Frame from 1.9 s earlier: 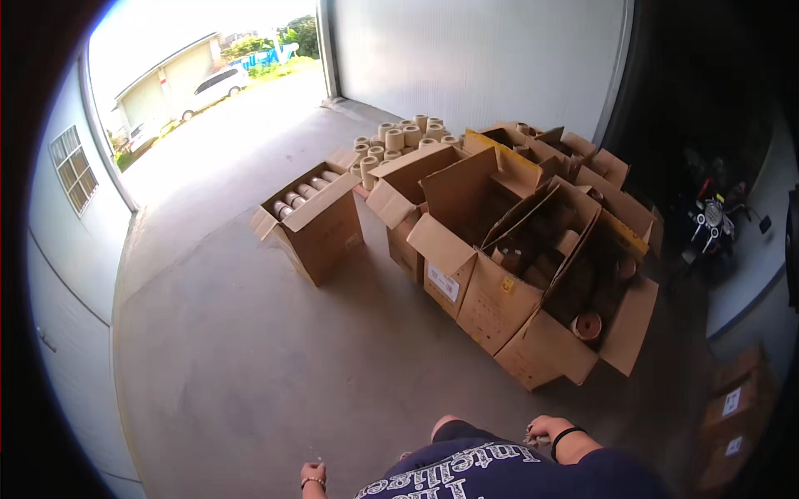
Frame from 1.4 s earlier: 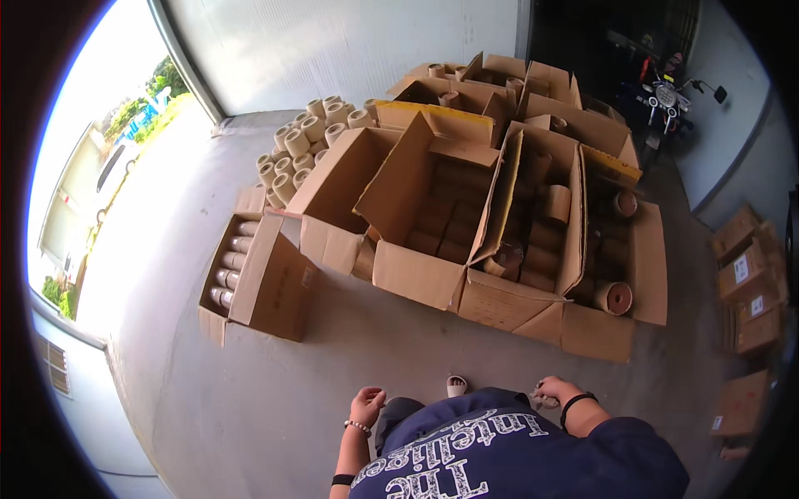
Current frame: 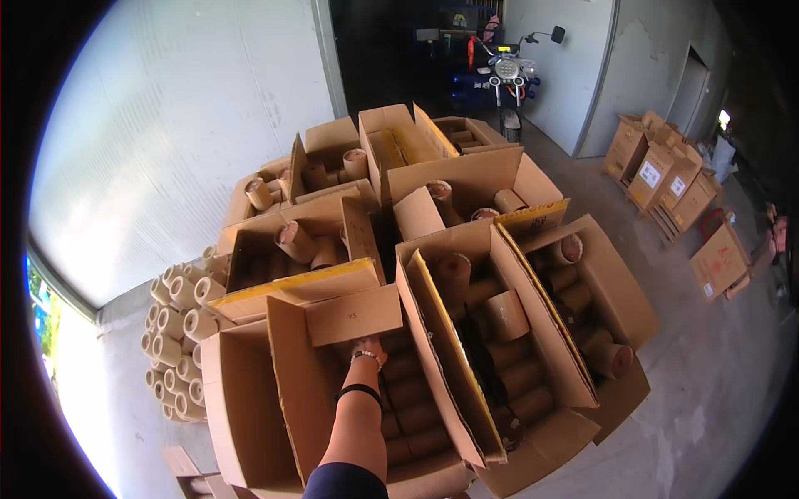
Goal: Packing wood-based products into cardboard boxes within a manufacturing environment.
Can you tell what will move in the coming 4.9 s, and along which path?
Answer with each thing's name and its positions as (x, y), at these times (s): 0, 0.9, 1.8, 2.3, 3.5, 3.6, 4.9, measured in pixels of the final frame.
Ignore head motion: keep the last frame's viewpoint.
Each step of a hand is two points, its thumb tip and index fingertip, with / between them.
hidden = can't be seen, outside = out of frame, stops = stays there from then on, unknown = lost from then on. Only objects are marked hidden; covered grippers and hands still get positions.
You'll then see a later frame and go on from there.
cardboard-wrapped brown cylinder: hidden hidden hidden hidden (392, 470) outside outside

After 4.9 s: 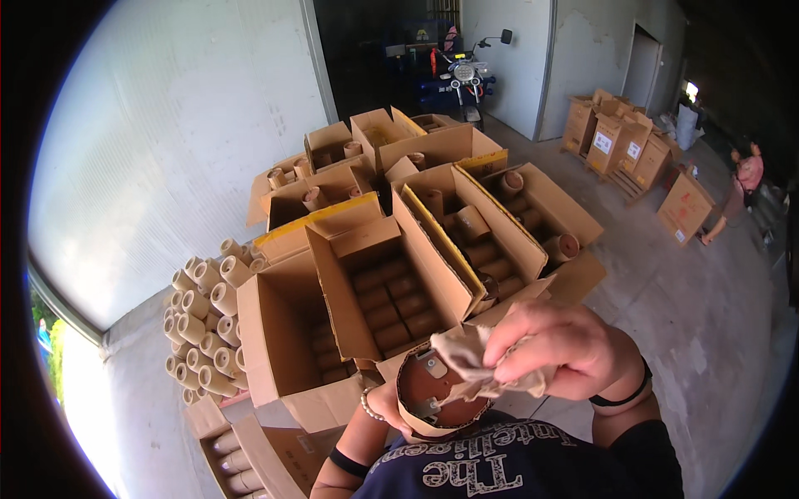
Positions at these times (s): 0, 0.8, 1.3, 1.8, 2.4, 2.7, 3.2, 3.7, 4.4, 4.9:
cardboard-wrapped brown cylinder: (441, 388) (449, 365) (413, 336) (432, 319) (464, 316) (451, 331) (443, 331) (427, 335) (418, 338) (415, 338)
cardboard-wrapped brown cylinder: hidden (427, 426) (417, 409) (431, 406) (439, 407) (437, 412) (435, 414) stops
crumpled beige rag: (484, 362) (445, 309) (495, 286) (488, 348) (501, 355) (506, 349) (497, 349) (503, 328) (435, 375) (451, 368)
left hand: (411, 429)/(450, 378) (408, 412)/(451, 355) (389, 369)/(432, 348) (390, 344)/(442, 339) (416, 345)/(461, 347) (407, 352)/(453, 345) (397, 344)/(453, 336) (390, 331)/(441, 326) (383, 336)/(434, 331) (380, 336)/(437, 329)
right hand: (514, 376)/(505, 373) (460, 301)/(440, 305) (506, 283)/(493, 274) (473, 310)/(465, 303) (495, 304)/(469, 302) (478, 306)/(456, 308) (462, 303)/(447, 313) (506, 308)/(496, 298) (459, 379)/(449, 373) (475, 371)/(466, 365)

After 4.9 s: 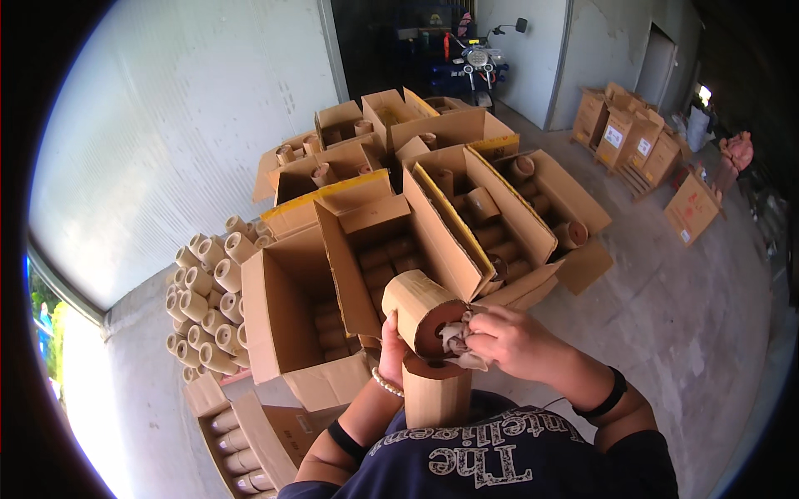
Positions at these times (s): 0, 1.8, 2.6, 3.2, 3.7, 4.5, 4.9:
cardboard-wrapped brown cylinder: (424, 312) (405, 313) (395, 312) (343, 289) (377, 302) (407, 299) (409, 299)
cardboard-wrapped brown cylinder: (437, 393) (441, 398) (441, 392) (462, 337) (459, 340) (450, 365) (453, 365)
crumpled beige rag: (461, 343) (486, 376) (484, 406) (493, 387) (488, 388) (494, 399) (499, 396)
left hand: (389, 308)/(446, 304) (363, 323)/(418, 292) (356, 324)/(411, 295) (315, 294)/(347, 274) (349, 294)/(386, 288) (387, 300)/(424, 296) (389, 307)/(428, 301)
right hand: (485, 348)/(476, 340) (508, 390)/(486, 382) (466, 420)/(447, 371) (488, 316)/(438, 346) (486, 318)/(440, 341) (473, 340)/(442, 361) (476, 340)/(441, 364)

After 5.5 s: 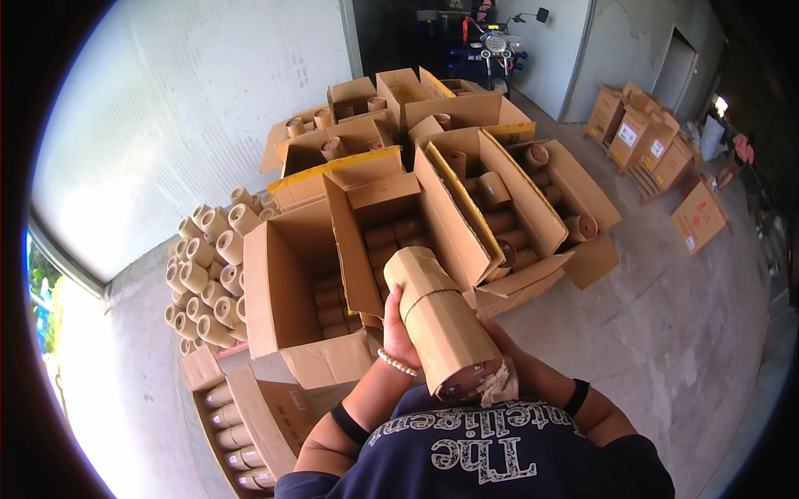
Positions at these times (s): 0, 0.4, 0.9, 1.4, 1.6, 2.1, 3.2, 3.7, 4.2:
cardboard-wrapped brown cylinder: (418, 276) (403, 276) (361, 284) (360, 287) (356, 284) (358, 282) (362, 286) (350, 313) (301, 352)
cardboard-wrapped brown cylinder: (452, 343) (437, 337) (404, 317) (402, 315) (402, 312) (409, 317) (411, 321) (391, 338) (346, 361)
crumpled beige rag: (499, 383) (491, 375) (500, 339) (436, 321) (425, 347) (432, 377) (449, 366) (499, 327) (476, 301)
left hand: (395, 286)/(440, 283) (378, 286)/(422, 280) (337, 292)/(372, 271) (339, 295)/(371, 272) (337, 291)/(368, 271) (341, 292)/(375, 271) (346, 295)/(378, 275) (331, 322)/(358, 303) (285, 360)/(304, 339)
right hand: (476, 314)/(441, 334) (488, 338)/(454, 342) (489, 345)/(486, 322) (444, 337)/(432, 303) (442, 359)/(420, 342) (444, 377)/(421, 368) (461, 369)/(440, 356) (494, 324)/(494, 310) (481, 292)/(481, 279)

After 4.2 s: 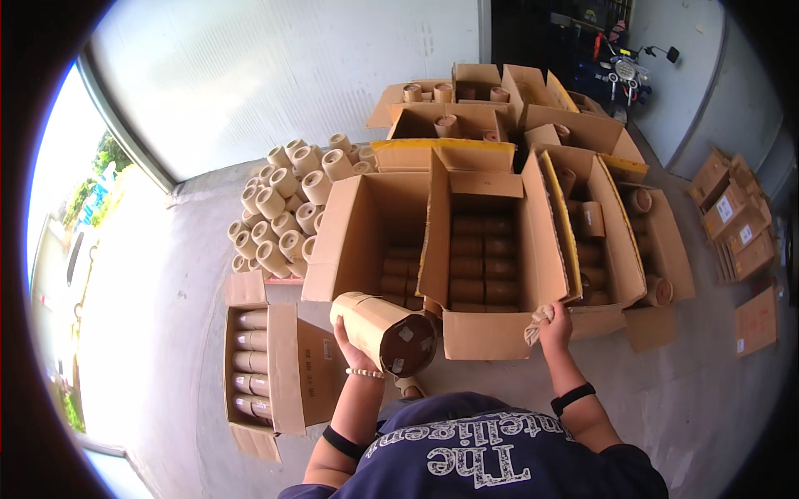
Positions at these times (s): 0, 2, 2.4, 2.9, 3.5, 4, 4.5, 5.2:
cardboard-wrapped brown cylinder: (355, 314) (376, 201) (375, 218) (390, 242) (397, 276) (396, 243) (399, 243) (402, 244)
cardboard-wrapped brown cylinder: (395, 338) (372, 187) (398, 207) (414, 230) (423, 268) (418, 234) (419, 235) (422, 240)
left hand: (336, 317)/(362, 303) (375, 223)/(400, 232) (378, 230)/(396, 236) (396, 247)/(404, 258) (416, 279)/(410, 277) (416, 250)/(409, 244) (415, 269)/(417, 261) (420, 262)/(415, 253)
right hand: (546, 318)/(550, 305) (391, 263)/(410, 229) (417, 254)/(434, 220) (422, 270)/(434, 242) (415, 280)/(418, 260) (425, 273)/(420, 248) (416, 283)/(414, 264) (413, 271)/(407, 254)

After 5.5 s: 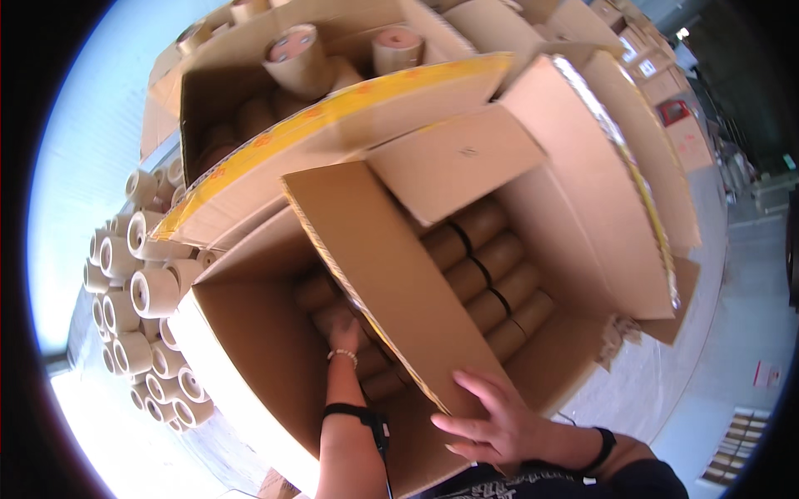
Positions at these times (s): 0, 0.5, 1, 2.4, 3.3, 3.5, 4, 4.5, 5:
cardboard-wrapped brown cylinder: hidden hidden hidden hidden (448, 216) (471, 222) (645, 316) (709, 406) (693, 381)
cardboard-wrapped brown cylinder: hidden hidden hidden hidden (512, 199) (539, 248) (612, 433) (602, 497) (600, 492)
left hand: (355, 315)/(347, 308) (390, 396)/(379, 381) (442, 462)/(426, 447) (461, 464)/(444, 457) (461, 455)/(438, 449) (460, 454)/(438, 444) (545, 497)/(500, 439) outside/(576, 479) outside/(581, 473)
right hand: (461, 435)/(448, 402) (567, 331)/(557, 313) (503, 331)/(502, 328) (473, 204)/(475, 192) (465, 217)/(457, 190) (499, 250)/(499, 201) (673, 368)/(609, 339) (724, 431)/(650, 436) (711, 409)/(629, 419)

